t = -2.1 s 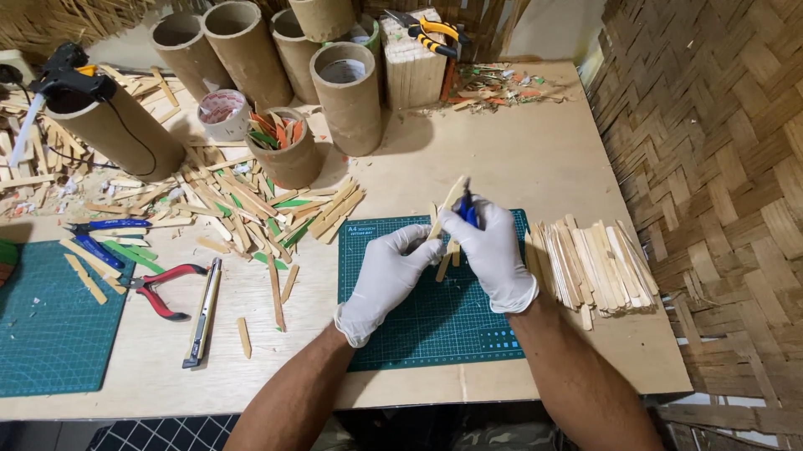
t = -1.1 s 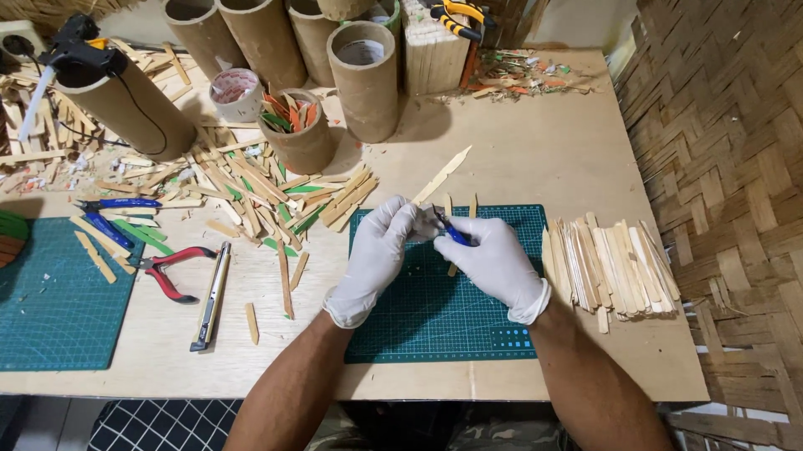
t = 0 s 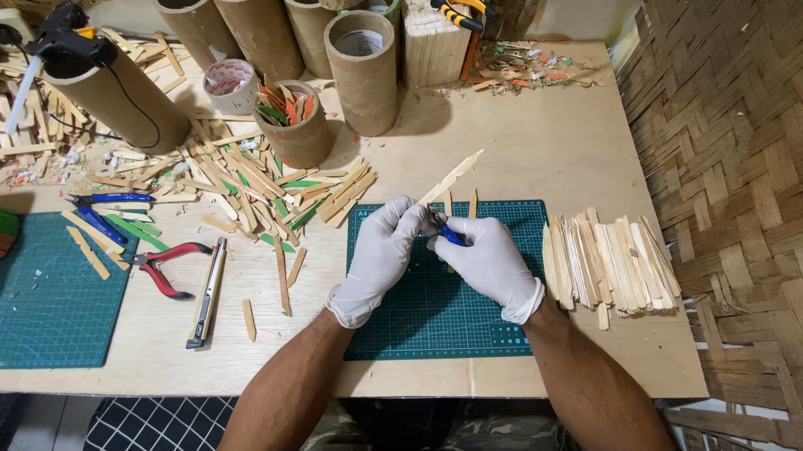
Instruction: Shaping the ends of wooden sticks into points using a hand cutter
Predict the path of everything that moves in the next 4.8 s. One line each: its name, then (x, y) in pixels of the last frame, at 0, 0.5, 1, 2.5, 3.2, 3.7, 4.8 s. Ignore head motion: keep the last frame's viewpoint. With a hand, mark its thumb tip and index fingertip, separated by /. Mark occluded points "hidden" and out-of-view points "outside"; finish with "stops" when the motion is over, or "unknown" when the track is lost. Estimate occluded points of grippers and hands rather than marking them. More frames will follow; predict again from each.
blue-handled hand cutter: (447, 231) (446, 232) (447, 231) (459, 243) stops
pointed wooden stick: (449, 179) (448, 181) (446, 177) (455, 211) (454, 212) (455, 214) (448, 213)
notched pointed wooden stick: (449, 179) (448, 181) (446, 177) (455, 211) (454, 212) (455, 214) (448, 213)
left hand: (427, 209)/(433, 224) (427, 210)/(434, 224) (426, 209)/(434, 223) (435, 229)/(438, 240) (427, 229)/(430, 244) (430, 232)/(433, 247) (432, 233)/(434, 240)
right hand: (432, 240)/(426, 230) (433, 238)/(429, 243) (434, 235)/(431, 248) (448, 260)/(439, 246) (451, 262)/(443, 242) (459, 264)/(444, 250) (449, 249)/(450, 250)

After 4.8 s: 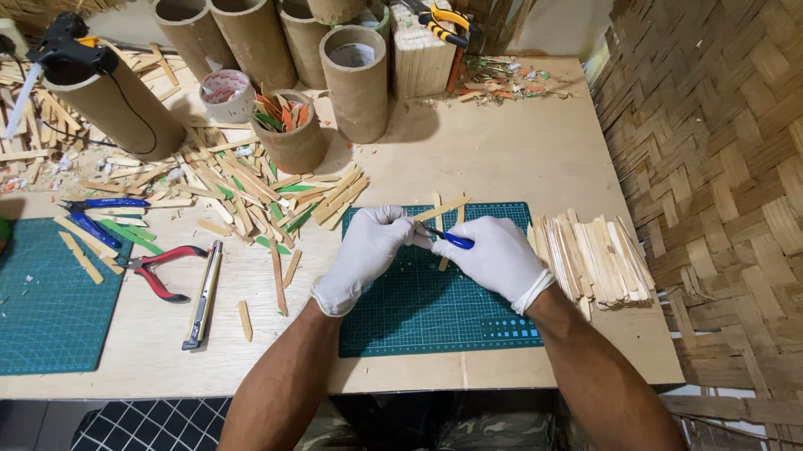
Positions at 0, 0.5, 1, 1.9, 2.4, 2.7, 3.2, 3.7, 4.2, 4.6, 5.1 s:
blue-handled hand cutter: (452, 238) (455, 238) (448, 234) (463, 194) (479, 187) (473, 187) (473, 190) (481, 185) (498, 183) (488, 184) (479, 191)
pointed wooden stick: (439, 210) (448, 211) (443, 205) (447, 181) (441, 175) (446, 182) (438, 190) (424, 181) (427, 177) (431, 178) (437, 186)
notched pointed wooden stick: (439, 210) (448, 211) (443, 205) (447, 181) (441, 175) (446, 182) (438, 190) (448, 191) (462, 178) (452, 186) (445, 188)
left hand: (425, 230)/(426, 237) (424, 232)/(428, 242) (418, 225)/(423, 234) (431, 207)/(435, 228) (425, 208)/(431, 218) (437, 218)/(443, 218) (441, 225)/(446, 216) (434, 216)/(435, 207) (428, 215)/(429, 205) (431, 217)/(431, 205) (437, 219)/(438, 208)
right hand: (441, 245)/(442, 247) (441, 244)/(468, 259) (444, 238)/(460, 249) (426, 204)/(428, 204) (437, 197)/(440, 188) (443, 197)/(444, 197) (438, 202)/(440, 199) (450, 193)/(455, 193) (455, 187)/(461, 187) (448, 191)/(453, 193) (443, 200)/(451, 196)

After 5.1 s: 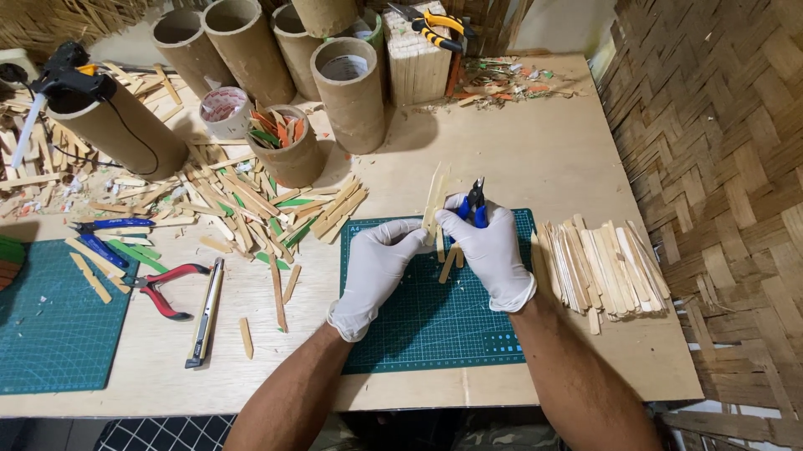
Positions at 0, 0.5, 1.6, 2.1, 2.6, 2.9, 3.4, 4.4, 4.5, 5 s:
blue-handled hand cutter: (474, 204) (470, 205) (472, 203) (478, 201) (490, 196) (487, 198) (478, 208) (462, 215) stops
pointed wooden stick: (430, 200) (428, 201) (418, 197) (437, 201) (443, 205) (448, 209) (444, 216) (400, 257) stops
notched pointed wooden stick: (439, 202) (436, 204) (436, 208) (439, 207) (454, 197) (460, 203) (453, 212) (382, 209) (396, 220) (414, 208)
left hand: (431, 235)/(433, 223) (439, 236)/(443, 228) (429, 232)/(429, 221) (434, 236)/(424, 219) (431, 236)/(423, 225) (436, 239)/(429, 227) (424, 235)/(426, 230) (386, 210)/(380, 206) (401, 222)/(397, 217) (437, 237)/(429, 230)
right hand: (438, 214)/(445, 210) (435, 217)/(442, 210) (437, 214)/(442, 211) (437, 213)/(441, 204) (449, 207)/(455, 203) (452, 209)/(458, 207) (436, 211)/(441, 211) (431, 221)/(432, 223) (428, 224)/(432, 229) (433, 232)/(435, 236)

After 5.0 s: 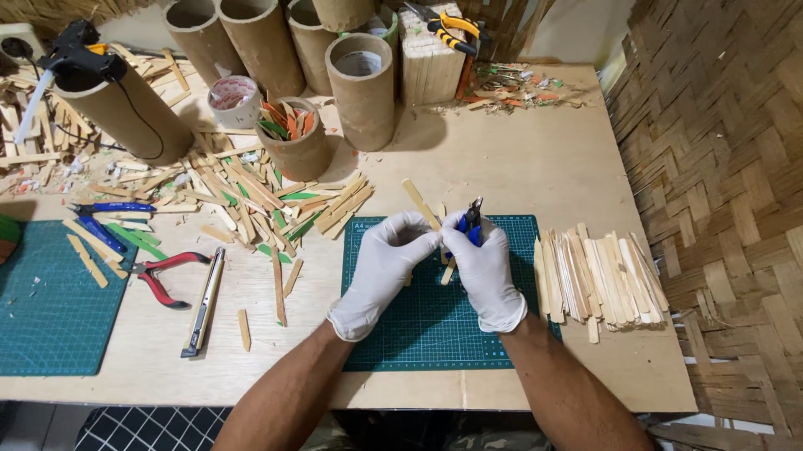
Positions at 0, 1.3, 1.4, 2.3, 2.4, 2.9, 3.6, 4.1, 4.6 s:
blue-handled hand cutter: (470, 223) (463, 224) (447, 231) (439, 240) stops
notched pointed wooden stick: (423, 208) (438, 185) (431, 185) (443, 194) stops
left hand: (444, 238)/(436, 230) (409, 216)/(413, 219) (406, 213)/(412, 215) (412, 223)/(414, 226) stops
right hand: (440, 233)/(442, 237) (440, 217)/(433, 229) (428, 228)/(426, 243) (431, 242)/(433, 261) (432, 242)/(434, 258) (432, 247)/(432, 248) (432, 245)/(433, 237) (430, 247)/(433, 237) (433, 241)/(433, 238)

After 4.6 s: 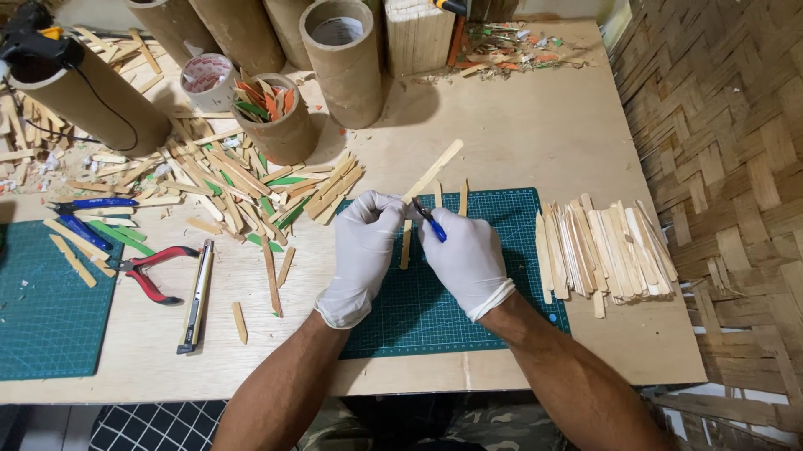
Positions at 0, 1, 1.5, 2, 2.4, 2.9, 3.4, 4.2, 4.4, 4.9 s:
blue-handled hand cutter: (430, 222) (482, 184) (495, 184) (492, 185) (490, 188) (539, 175) (618, 290) (598, 382) (583, 367) (466, 198)
notched pointed wooden stick: (434, 170) (438, 176) (426, 195) (426, 197) (435, 196) (353, 222) (373, 282) (395, 281) stops
pointed wooden stick: (463, 199) (463, 199) (463, 199) (463, 199) (463, 199) (463, 199) (463, 199) (464, 216) (438, 199) (358, 163)
left hand: (405, 206)/(409, 210) (410, 203)/(410, 203) (423, 212)/(418, 189) (419, 210)/(410, 187) (399, 210)/(399, 199) (341, 237)/(338, 225) (355, 232)/(362, 240) (459, 213)/(452, 216) (435, 195)/(437, 208) (375, 179)/(374, 170)
right hand: (428, 222)/(428, 218) (443, 186)/(441, 185) (450, 182)/(456, 188) (450, 185)/(457, 189) (447, 191)/(449, 198) (501, 168)/(493, 159) (595, 288)/(562, 284) (571, 381)/(543, 374) (553, 367)/(529, 360) (453, 214)/(456, 218)

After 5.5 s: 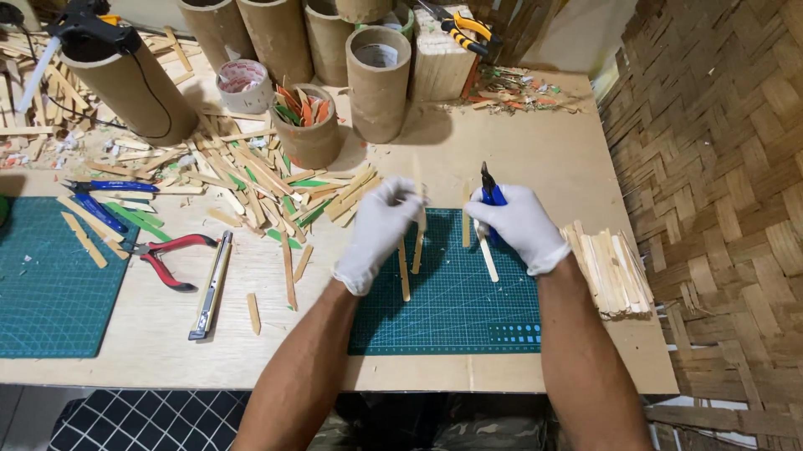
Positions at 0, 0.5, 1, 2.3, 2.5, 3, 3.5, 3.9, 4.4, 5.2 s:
blue-handled hand cutter: (489, 190) (487, 205) (483, 207) (496, 205) (496, 204) (491, 204) (496, 205) (497, 208) (478, 210) (452, 231)
notched pointed wooden stick: (404, 268) (404, 268) (404, 268) (404, 268) (404, 268) (404, 268) (404, 268) (404, 268) (408, 262) (437, 241)
pointed wooden stick: (418, 182) (461, 211) (464, 215) (490, 200) (492, 207) (484, 208) (466, 208) hidden hidden hidden
pointed wooden stick: (465, 215) (460, 219) (455, 215) (471, 203) (471, 211) (454, 232) (471, 248) stops
left hand: (424, 200)/(424, 192) (451, 225)/(451, 217) (450, 224)/(451, 216) (464, 232)/(463, 220) (464, 239)/(463, 221) (465, 237)/(460, 223) (453, 224)/(453, 219) (397, 256)/(394, 221) (405, 286)/(402, 222) (427, 214)/(421, 200)
right hand: (466, 210)/(465, 212) (462, 216)/(465, 209) (457, 214)/(463, 208) (458, 211)/(468, 209) (463, 213)/(476, 213) (455, 216)/(473, 205) (462, 212)/(468, 204) (464, 209)/(475, 211) (458, 217)/(466, 214) (426, 234)/(431, 226)

